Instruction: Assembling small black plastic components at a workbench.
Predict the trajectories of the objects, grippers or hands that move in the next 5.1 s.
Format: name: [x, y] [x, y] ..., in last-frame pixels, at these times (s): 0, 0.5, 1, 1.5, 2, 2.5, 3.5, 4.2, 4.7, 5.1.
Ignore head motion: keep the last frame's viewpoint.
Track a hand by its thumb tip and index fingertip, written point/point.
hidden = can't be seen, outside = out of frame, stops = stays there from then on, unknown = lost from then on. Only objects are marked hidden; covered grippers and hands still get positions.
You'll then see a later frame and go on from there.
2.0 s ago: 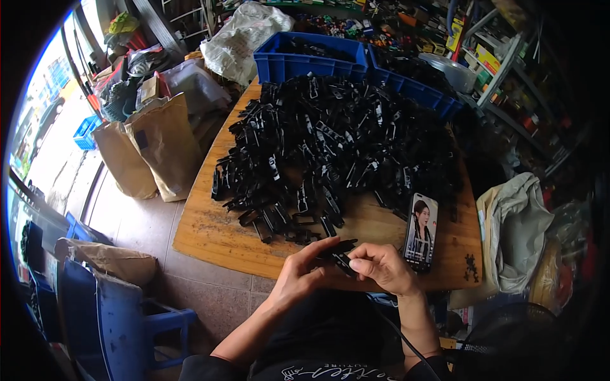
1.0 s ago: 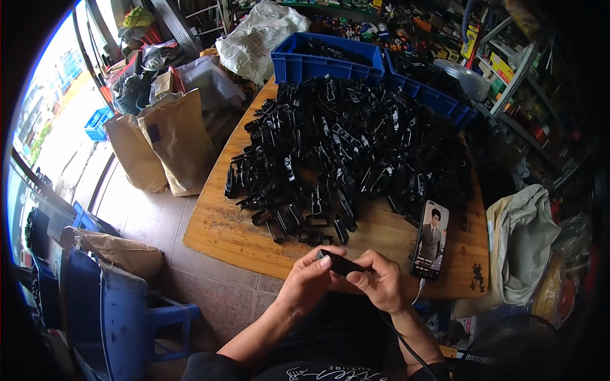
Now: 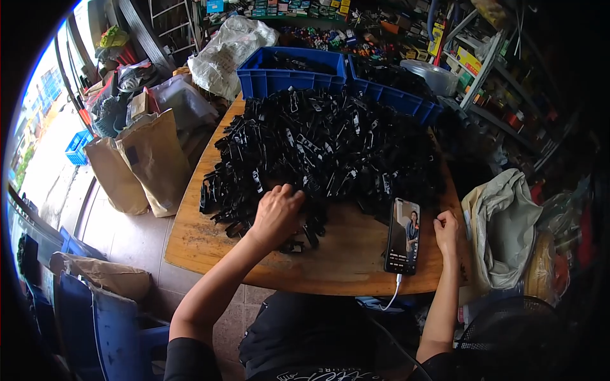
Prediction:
black plastic clip stack: [287, 240] [276, 227] [288, 250] [287, 263] [257, 252] [273, 252] [270, 259] [268, 251] [281, 253] [274, 247]
black plastic clip body: hidden [297, 228] [321, 245] [309, 260] [286, 245] [302, 245] [299, 258] hidden hidden hidden
black plastic clip frame: hidden hidden hidden hidden [313, 236] [329, 245] hidden hidden hidden hidden
black plastic clip body: hidden hidden hidden hidden hidden hidden hidden [305, 261] [322, 257] [314, 243]
small metal spring clip: hidden hidden hidden hidden hidden hidden hidden hidden [436, 207] [396, 225]
left hand: [297, 211]/[297, 200] [297, 236]/[296, 222] [312, 258]/[309, 241] [307, 266]/[304, 250] [277, 253]/[274, 239] [290, 261]/[291, 238] [276, 260]/[286, 245] [297, 255]/[290, 244] [302, 264]/[302, 248] [295, 255]/[296, 240]
right hand: [437, 218]/[441, 218] [411, 239]/[415, 233] [352, 249]/[357, 243] [330, 248]/[337, 233] [321, 231]/[328, 226] [330, 258]/[332, 236] [309, 267]/[303, 257] [354, 245]/[355, 234] [439, 211]/[440, 208] [406, 221]/[404, 221]

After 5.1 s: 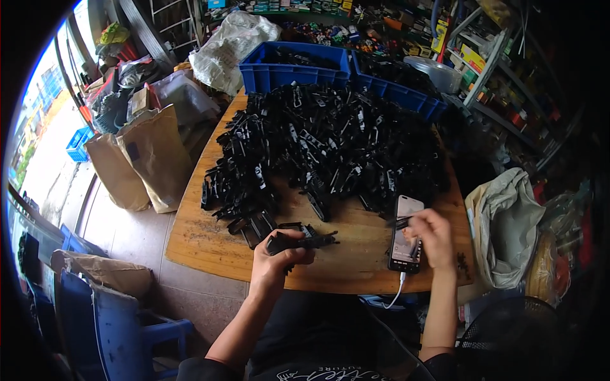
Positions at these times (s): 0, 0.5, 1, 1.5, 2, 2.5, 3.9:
black plastic clip stack: [279, 245] [289, 252] [259, 244] [286, 252] [294, 262] [279, 248] hidden
black plastic clip body: [319, 241] [319, 246] [296, 234] [313, 250] [323, 265] [300, 239] hidden
black plastic clip frame: [310, 231] [310, 231] [310, 240] [335, 249] hidden hidden hidden
small metal spring clip: [402, 223] [353, 216] [353, 216] [353, 216] [353, 216] [355, 213] [341, 258]
left hand: [300, 253]/[301, 237] [314, 257]/[308, 241] [277, 248]/[276, 231] [305, 260]/[305, 241] [318, 267]/[310, 251] [277, 238]/[282, 228] [310, 216]/[318, 200]
right hand: [413, 220]/[410, 219] [335, 237]/[339, 228] [316, 241]/[321, 231] [335, 262]/[344, 238] [328, 274]/[331, 253] [355, 223]/[354, 210] [348, 267]/[350, 260]

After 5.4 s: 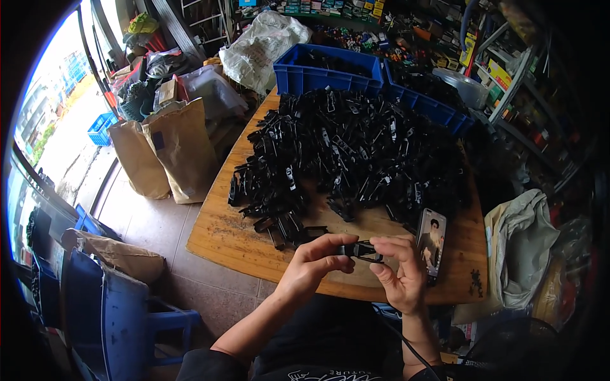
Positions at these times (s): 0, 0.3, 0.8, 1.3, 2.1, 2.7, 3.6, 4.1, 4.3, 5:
black plastic clip stack: hidden hidden hidden [277, 236] [297, 245] [296, 239] [297, 248] [290, 245] [305, 251] [312, 261]
black plastic clip body: [349, 250] [354, 254] [321, 251] hidden hidden hidden hidden hidden hidden hidden
black plastic clip body: hidden hidden hidden [346, 221] [327, 240] [333, 241] [330, 243] [328, 242] [333, 252] [342, 244]
left hand: [343, 260]/[351, 239] [346, 261]/[350, 242] [300, 237]/[312, 233] [301, 236]/[304, 223] [324, 244]/[325, 234] [323, 246]/[325, 230] [323, 248]/[324, 230] [313, 252]/[318, 231] [331, 261]/[338, 240] [336, 260]/[336, 234]
right hand: [371, 266]/[378, 247] [363, 270]/[371, 249] [342, 263]/[339, 250] [347, 238]/[351, 228] [457, 224]/[457, 218] [462, 243]/[462, 241] [356, 230]/[369, 210] [353, 253]/[364, 223] [353, 267]/[365, 243] [356, 272]/[352, 255]

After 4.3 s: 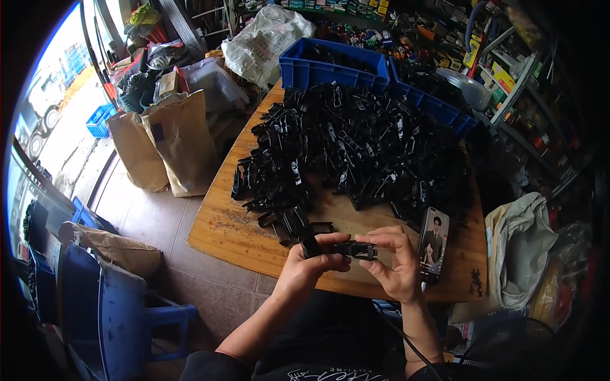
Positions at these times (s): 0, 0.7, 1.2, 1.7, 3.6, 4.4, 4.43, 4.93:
black plastic clip stack: [311, 248] [318, 258] [322, 261] [271, 259] [312, 237] [314, 248] [314, 250] [271, 235]
black plastic clip body: [339, 249] [348, 241] [348, 260] hidden hidden hidden hidden hidden
black plastic clip body: hidden hidden hidden hidden [351, 238] [354, 240] [353, 242] [303, 227]
left hand: [338, 258]/[344, 236] [342, 257]/[343, 231] [343, 264]/[340, 245] [279, 257]/[282, 246] [336, 246]/[336, 230] [341, 252]/[335, 236] [341, 254]/[336, 237] [297, 236]/[293, 221]
right hand: [361, 264]/[373, 240] [363, 269]/[358, 252] [365, 262]/[362, 258] [324, 259]/[322, 234] [454, 238]/[458, 235] [383, 242]/[386, 241] [377, 241]/[380, 240] [350, 249]/[357, 240]

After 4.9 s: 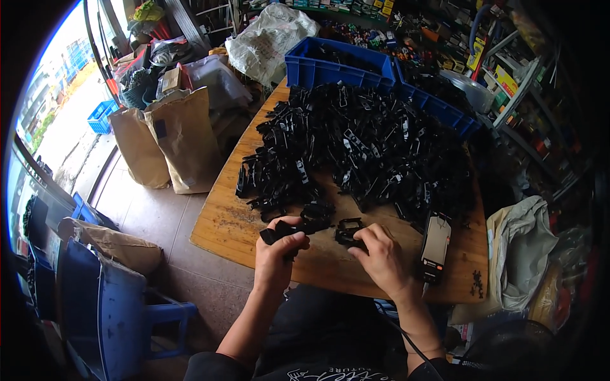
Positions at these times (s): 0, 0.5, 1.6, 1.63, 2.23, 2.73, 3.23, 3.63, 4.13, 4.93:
black plastic clip stack: [274, 234] [300, 242] [306, 243] [304, 241] hidden hidden hidden hidden hidden hidden
black plastic clip body: [307, 227] [339, 228] [325, 239] [324, 237] hidden hidden hidden hidden hidden hidden
black plastic clip frame: [350, 236] [362, 246] hidden hidden hidden hidden hidden hidden hidden hidden
black plastic clip body: hidden hidden hidden hidden [359, 215] [334, 225] [359, 236] [367, 240] [337, 254] [354, 252]
left hand: [300, 235]/[296, 221] [325, 248]/[320, 227] [308, 232]/[313, 223] [305, 229]/[311, 220] [356, 19]/[353, 25] [339, 237]/[343, 219] [344, 243]/[349, 231] [354, 251]/[355, 230] [333, 259]/[335, 245] [348, 267]/[346, 240]
right hand: [353, 249]/[360, 240] [372, 245]/[372, 245] [348, 226]/[354, 211] [351, 219]/[356, 205] [365, 226]/[369, 212] [451, 228]/[453, 223] [463, 241]/[464, 240] [394, 254]/[401, 247] [354, 247]/[361, 225] [363, 254]/[374, 259]

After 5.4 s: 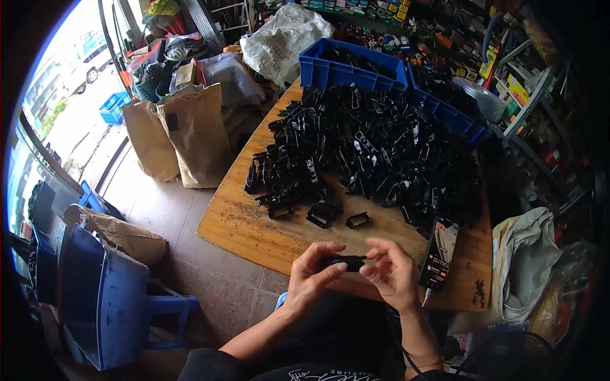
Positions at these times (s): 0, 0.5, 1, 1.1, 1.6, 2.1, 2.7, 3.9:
black plastic clip body: [347, 263] [285, 236] [299, 238] [301, 238] [316, 240] [318, 246] [322, 255] [314, 252]
left hand: [344, 265]/[339, 249] [268, 215]/[279, 216] [307, 206]/[312, 200] [315, 206]/[321, 197] [334, 243]/[333, 234] [337, 249]/[338, 235] [344, 255]/[341, 241] [339, 254]/[334, 233]
right hand: [358, 267]/[365, 259] [320, 225]/[318, 206] [409, 252]/[410, 242] [450, 242]/[451, 236] [471, 232]/[472, 228] [433, 253]/[441, 254] [368, 239]/[371, 236] [364, 254]/[368, 241]

